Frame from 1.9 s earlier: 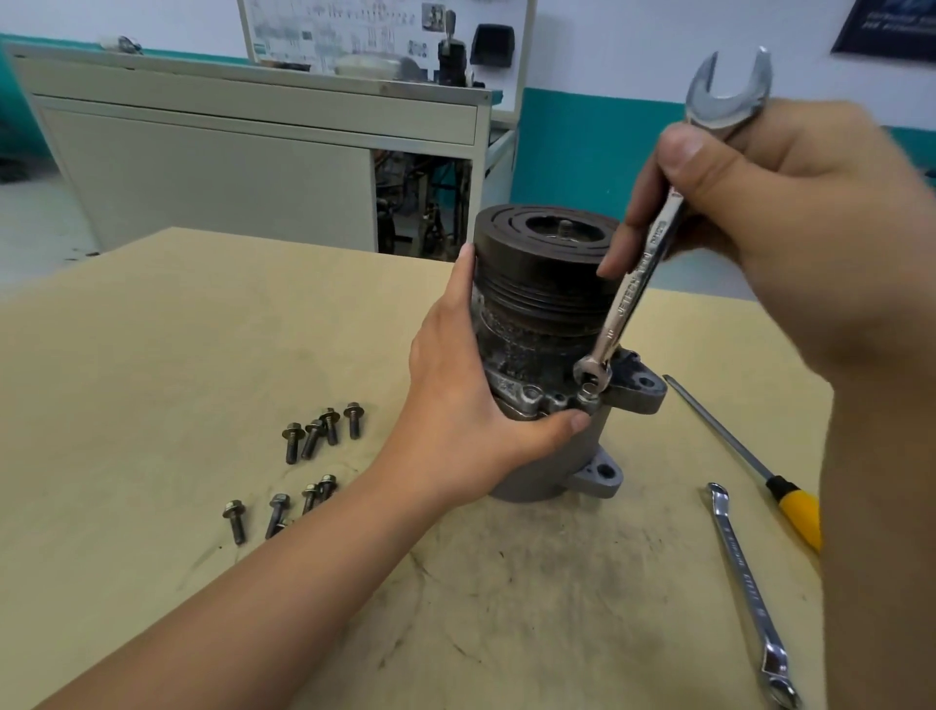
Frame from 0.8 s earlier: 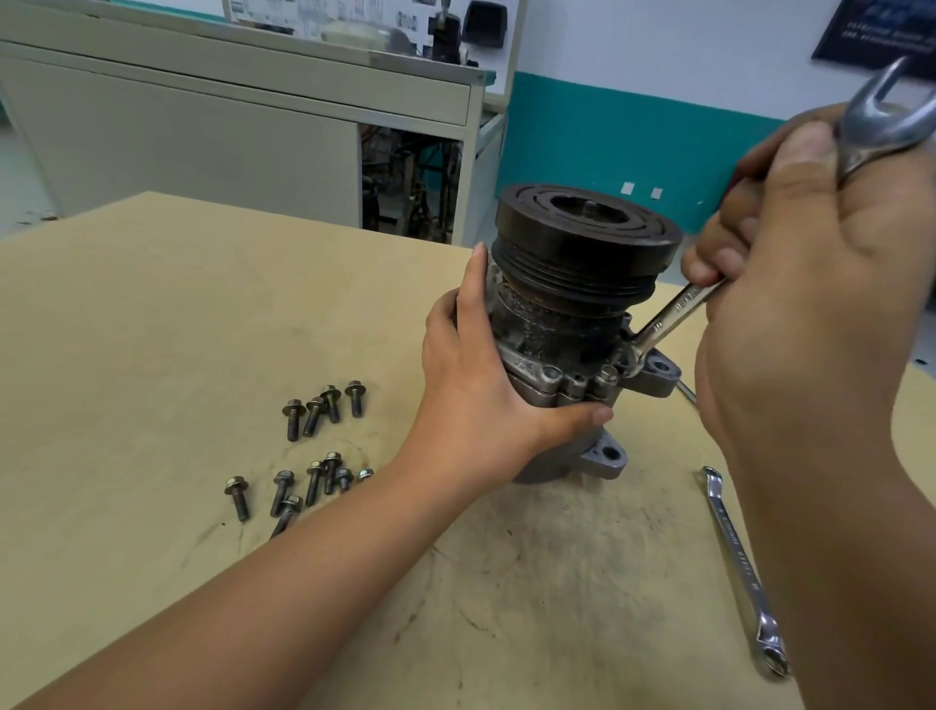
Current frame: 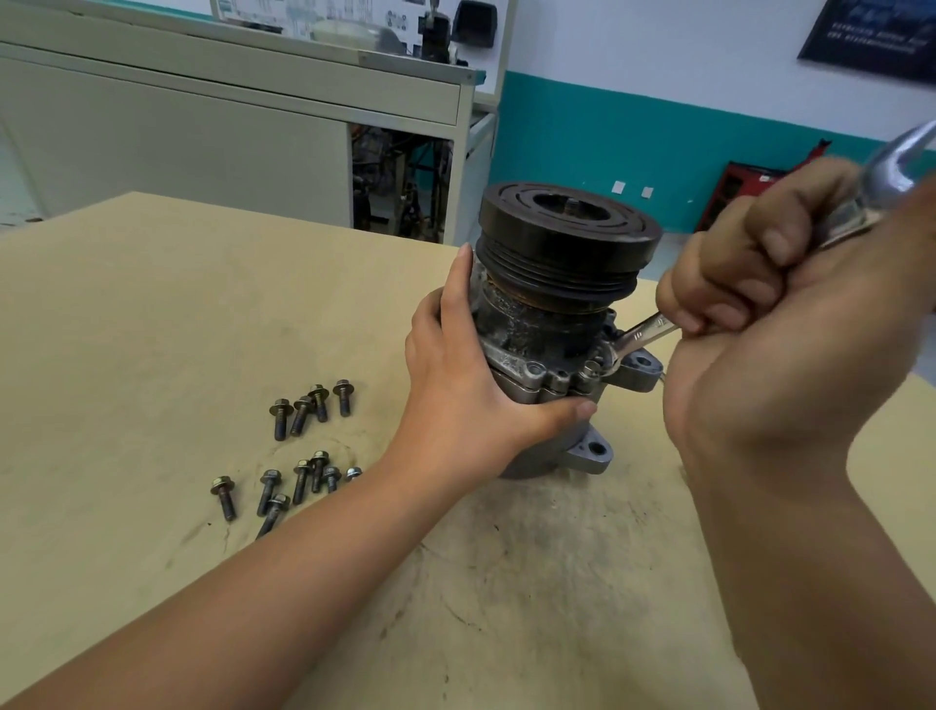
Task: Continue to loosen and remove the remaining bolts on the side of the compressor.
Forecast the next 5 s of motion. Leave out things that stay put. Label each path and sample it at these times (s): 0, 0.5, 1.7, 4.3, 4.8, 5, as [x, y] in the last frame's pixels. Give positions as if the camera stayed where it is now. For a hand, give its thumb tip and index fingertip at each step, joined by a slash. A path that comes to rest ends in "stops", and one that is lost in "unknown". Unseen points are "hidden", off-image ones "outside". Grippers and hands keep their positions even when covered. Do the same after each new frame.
silver open-end wrench: [717, 293] [713, 298] [611, 532] [528, 442] [601, 455] [629, 460]
left hand: [599, 409]/[469, 241] [595, 406]/[479, 241] [642, 469]/[616, 538] unknown
right hand: [910, 158]/[778, 254] [903, 186]/[828, 270] [668, 578]/[656, 490] [549, 369]/[540, 411] unknown

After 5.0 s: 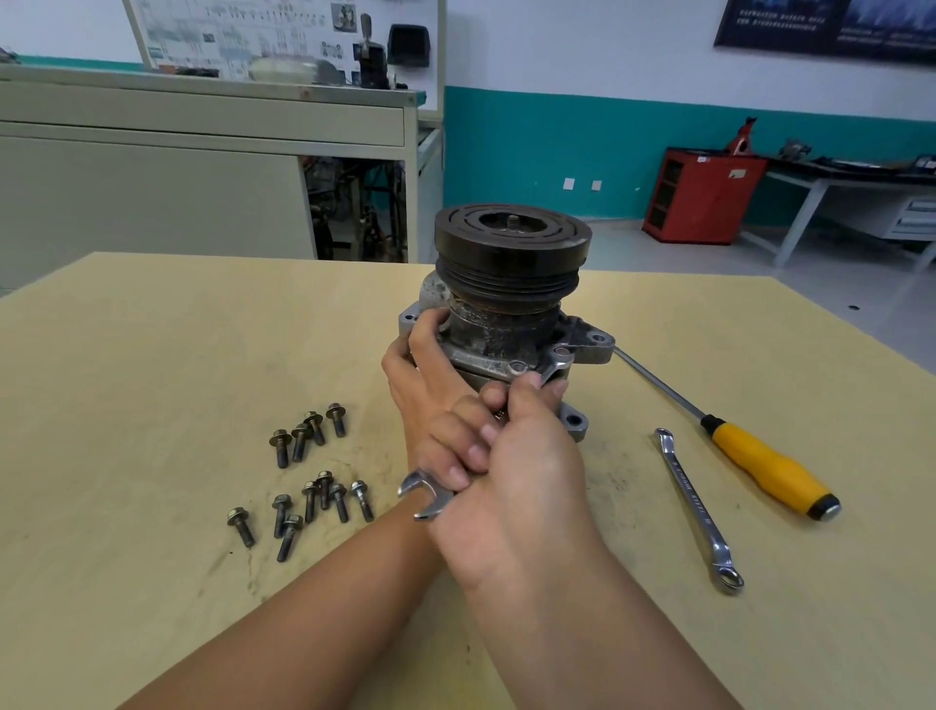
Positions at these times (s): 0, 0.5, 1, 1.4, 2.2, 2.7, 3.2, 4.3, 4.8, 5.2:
silver open-end wrench: [593, 431] [650, 432] [732, 298] [631, 203] [611, 256] [610, 255] [612, 245] [581, 234] [584, 232] [607, 236]

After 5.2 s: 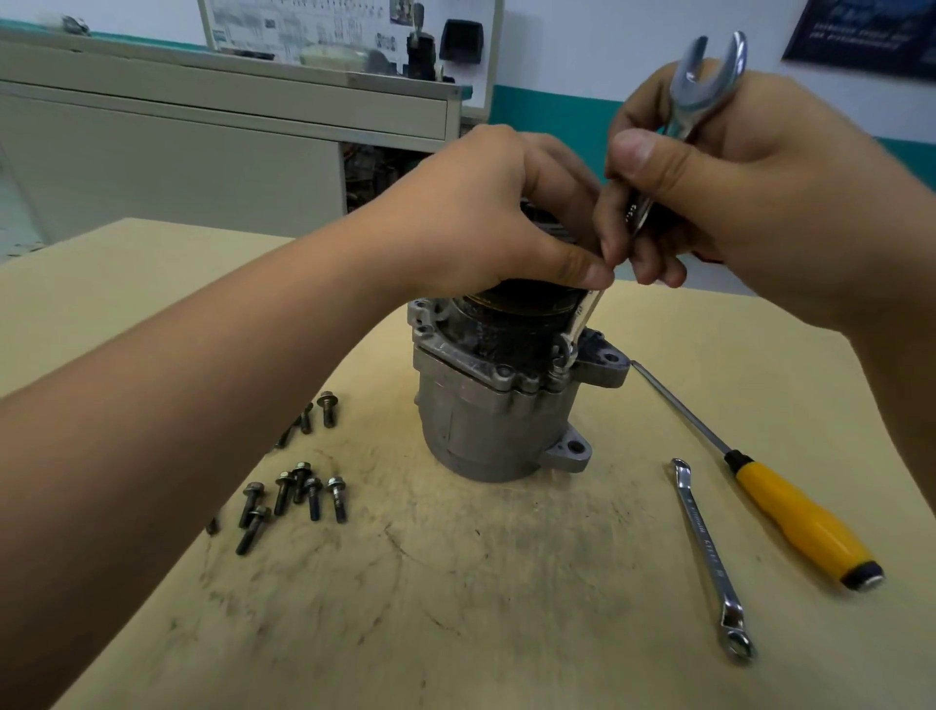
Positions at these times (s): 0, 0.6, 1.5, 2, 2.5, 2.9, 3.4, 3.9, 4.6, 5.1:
silver open-end wrench: [629, 230] [629, 238] [633, 237] [633, 237] [618, 225] [610, 219] [587, 228] [633, 228] [618, 224] [591, 219]
left hand: [624, 276]/[627, 255] [634, 281]/[629, 256] [633, 275]/[609, 277] [633, 274]/[606, 274] [633, 252]/[637, 227] [633, 256]/[607, 232] [622, 260]/[603, 234] [669, 277]/[609, 257] [652, 256]/[623, 237] [625, 262]/[568, 249]
right hand: [598, 140]/[606, 175] [614, 139]/[607, 180] [654, 132]/[643, 146] [646, 132]/[645, 149] [622, 143]/[596, 112] [608, 118]/[600, 72] [535, 72]/[550, 95] [671, 92]/[643, 138] [599, 94]/[582, 107] [567, 92]/[561, 126]

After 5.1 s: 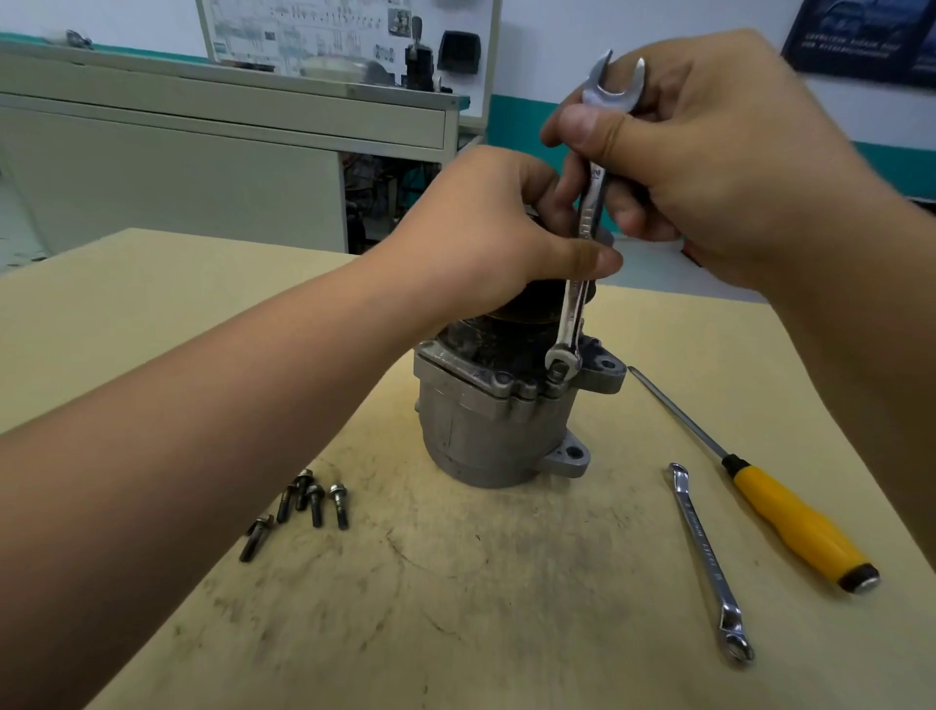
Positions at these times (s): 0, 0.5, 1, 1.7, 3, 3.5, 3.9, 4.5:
silver open-end wrench: [586, 230] [610, 234] [602, 231] [609, 234] [596, 232] [605, 231] [610, 231] [593, 227]
left hand: [620, 271]/[565, 258] [649, 285]/[609, 265] [630, 249]/[607, 240] [650, 274]/[601, 256] [618, 280]/[593, 272] [625, 263]/[608, 250] [625, 267]/[597, 251] [621, 243]/[596, 242]
right hand: [562, 108]/[557, 139] [591, 115]/[547, 145] [596, 110]/[574, 138] [601, 101]/[571, 150] [596, 119]/[543, 175] [632, 54]/[617, 157] [607, 92]/[577, 182] [587, 106]/[568, 119]

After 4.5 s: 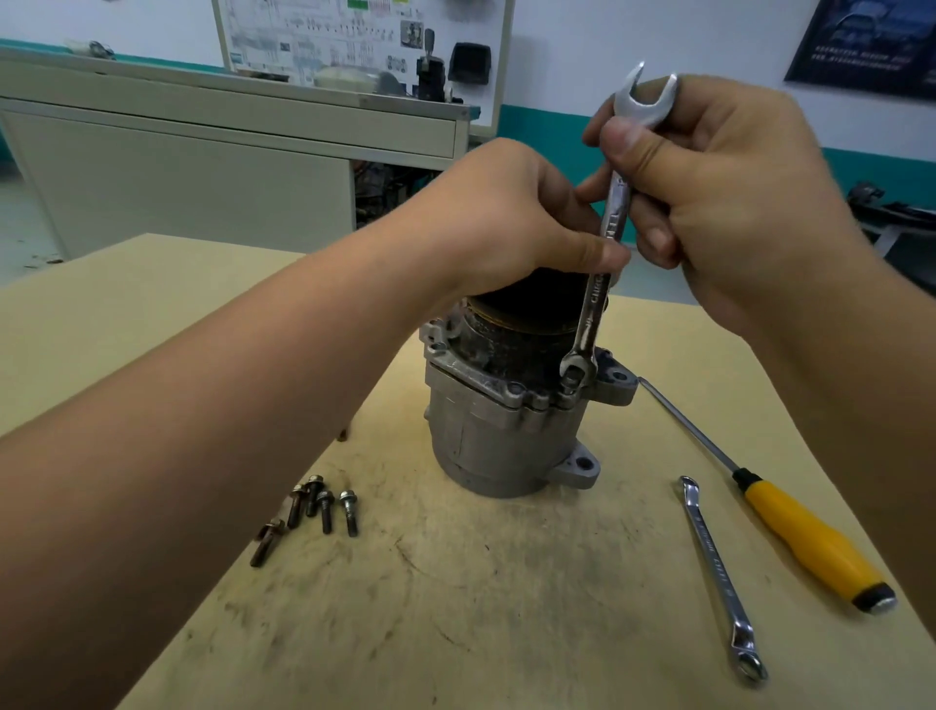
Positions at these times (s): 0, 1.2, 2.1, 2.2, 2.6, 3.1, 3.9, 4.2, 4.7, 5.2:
silver open-end wrench: [607, 242] [614, 240] [626, 238] [627, 239] [629, 236] [609, 235] [713, 208] [737, 219] [732, 215] [667, 233]
left hand: [634, 257]/[610, 255] [634, 244]/[613, 244] [662, 255]/[637, 249] [664, 255]/[625, 254] [648, 268]/[621, 258] [647, 260]/[596, 262] [611, 350]/[600, 315] [578, 379]/[597, 356] [587, 374]/[562, 367] [590, 378]/[555, 381]
right hand: [603, 124]/[584, 137] [624, 103]/[583, 129] [671, 57]/[662, 115] [648, 55]/[644, 127] [635, 63]/[604, 134] [622, 29]/[617, 156] outside/[750, 83] [797, 15]/[749, 127] [827, 22]/[768, 115] [719, 58]/[683, 145]

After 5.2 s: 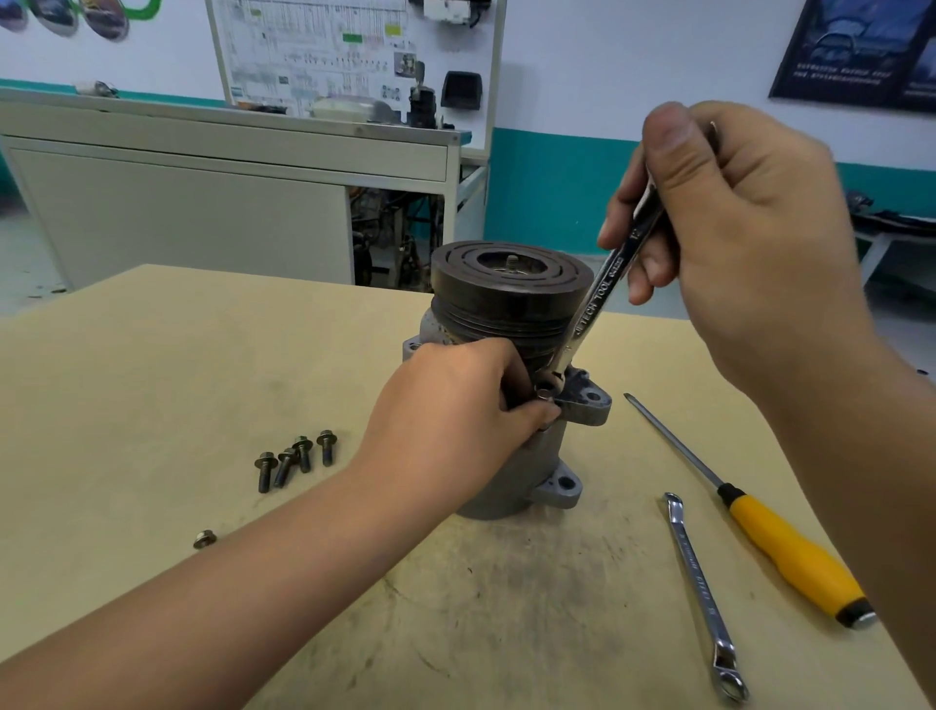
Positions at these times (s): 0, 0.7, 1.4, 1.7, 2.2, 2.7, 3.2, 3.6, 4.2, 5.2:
silver open-end wrench: [620, 263] [597, 268] [591, 270] [584, 263] [584, 264] [561, 268] [561, 263] [576, 270] [571, 263] [693, 241]
left hand: [563, 400]/[528, 404] [566, 402]/[535, 400] [565, 401]/[537, 406] [567, 398]/[543, 393] [566, 395]/[540, 390] [568, 294]/[560, 278] [592, 306]/[586, 298] [620, 328]/[570, 309] [618, 316]/[578, 289] [570, 320]/[545, 306]
right hand: [655, 104]/[627, 182] [641, 87]/[608, 169] [631, 89]/[599, 170] [603, 95]/[587, 172] [601, 99]/[586, 173] [583, 65]/[546, 205] [565, 105]/[550, 151] [593, 69]/[563, 174] [556, 164]/[522, 167] [741, 66]/[701, 142]

